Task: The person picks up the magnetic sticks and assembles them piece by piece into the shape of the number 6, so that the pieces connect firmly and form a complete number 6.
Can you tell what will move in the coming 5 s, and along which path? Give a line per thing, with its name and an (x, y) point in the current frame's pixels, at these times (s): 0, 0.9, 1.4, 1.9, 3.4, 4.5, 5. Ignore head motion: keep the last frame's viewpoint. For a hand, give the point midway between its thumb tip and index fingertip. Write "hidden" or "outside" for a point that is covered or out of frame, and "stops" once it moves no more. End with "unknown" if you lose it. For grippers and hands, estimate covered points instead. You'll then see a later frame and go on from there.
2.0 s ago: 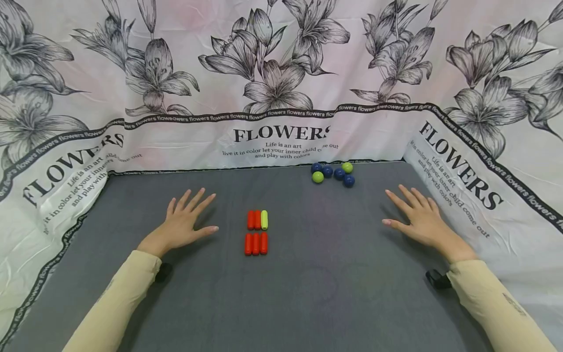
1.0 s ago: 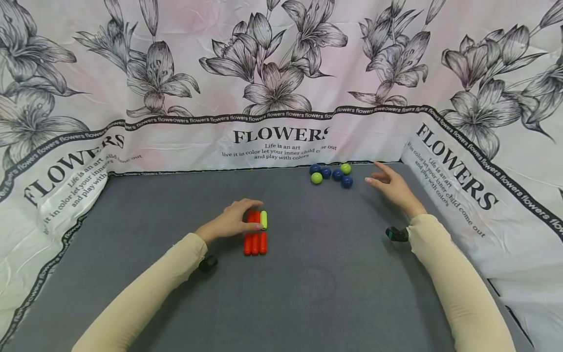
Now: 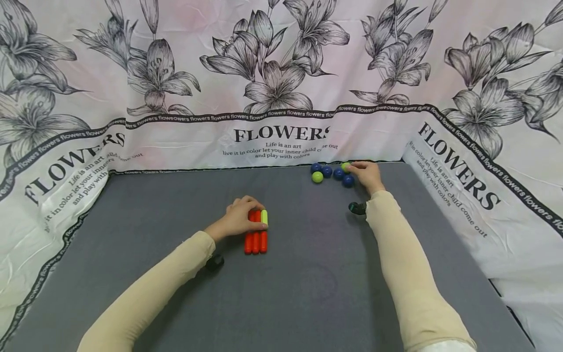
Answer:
lime green magnetic stick: (265, 218) (267, 212) (271, 203) (286, 204) (317, 210) stops
lime green magnetic ball: (347, 167) (350, 165) (354, 161) (347, 185) (333, 210) stops
left hand: (271, 217) (274, 212) (278, 204) (292, 206) (323, 211) (318, 177) (321, 177)
right hand: (353, 166) (354, 164) (358, 161) (351, 185) (334, 209) stops

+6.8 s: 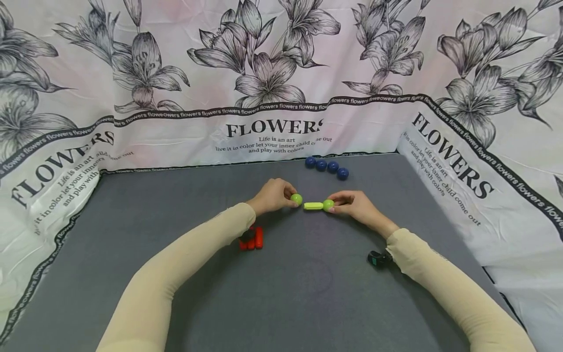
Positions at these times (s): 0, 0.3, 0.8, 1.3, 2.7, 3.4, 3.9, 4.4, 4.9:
red magnetic stick: (246, 216) (246, 216) (246, 216) (246, 216) (246, 216) (246, 216) (245, 214) (250, 202) (283, 213)
left hand: (302, 199) (301, 204) (303, 207) (303, 208) (261, 200) (253, 213) (252, 214) (258, 203) (289, 208)

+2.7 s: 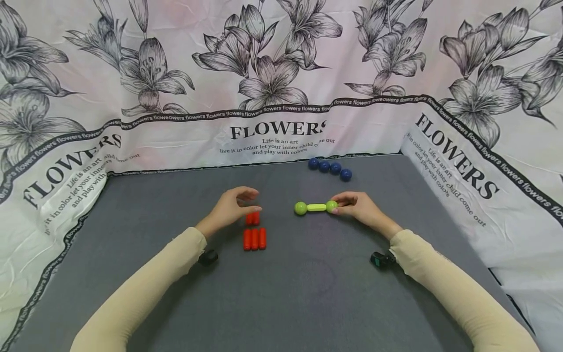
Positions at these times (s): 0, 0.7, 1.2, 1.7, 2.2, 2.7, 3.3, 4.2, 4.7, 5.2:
red magnetic stick: (249, 218) (249, 218) (249, 215) (254, 203) (286, 214) (300, 225) stops
left hand: (264, 201) (256, 214) (256, 215) (262, 204) (292, 209) (305, 222) stops

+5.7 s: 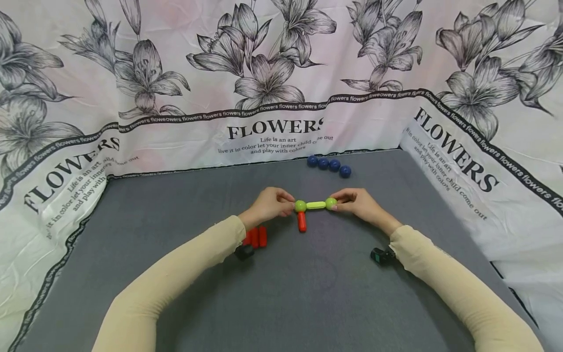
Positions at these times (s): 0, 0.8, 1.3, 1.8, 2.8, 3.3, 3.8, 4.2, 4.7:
dark blue magnetic ball: (312, 161) (312, 161) (312, 161) (313, 160) (312, 163) (312, 170) (304, 183) (294, 193) (290, 213)
left hand: (300, 204) (300, 193) (308, 172) (318, 158) (317, 163) (321, 171) (311, 182) (302, 193) (297, 213)
right hand: (335, 202) (334, 202) (334, 203) (335, 203) (335, 202) (335, 201) (334, 201) (321, 199) (306, 206)

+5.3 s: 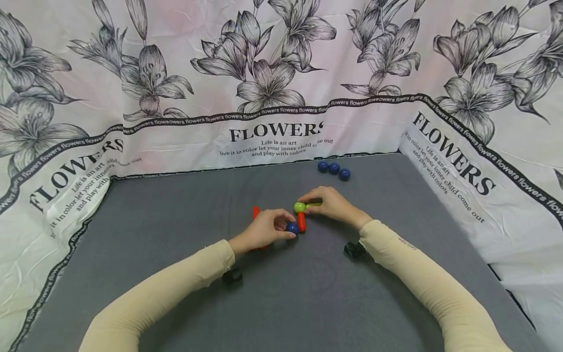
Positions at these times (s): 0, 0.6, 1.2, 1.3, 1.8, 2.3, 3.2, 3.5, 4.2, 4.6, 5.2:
dark blue magnetic ball: (292, 229) (293, 234) (295, 236) (295, 236) (297, 237) (298, 239) stops
right hand: (305, 206) (307, 212) (304, 215) (304, 215) (304, 214) (304, 216) (304, 217) (303, 217) (305, 214) (308, 218) (308, 227)

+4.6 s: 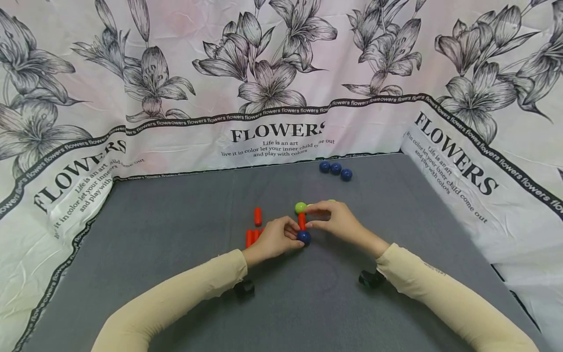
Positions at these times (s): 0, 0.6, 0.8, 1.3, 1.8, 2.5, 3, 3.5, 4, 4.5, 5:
red magnetic stick: (259, 216) (259, 216) (259, 216) (259, 216) (259, 216) (258, 216) (259, 217) (269, 216) (293, 242) (303, 261) (304, 256)
left hand: (306, 237) (296, 231) (285, 219) (264, 206) (264, 208) (264, 211) (266, 212) (277, 211) (301, 236) (309, 255) (307, 248)
right hand: (309, 218) (310, 227) (310, 229) (310, 232) stops

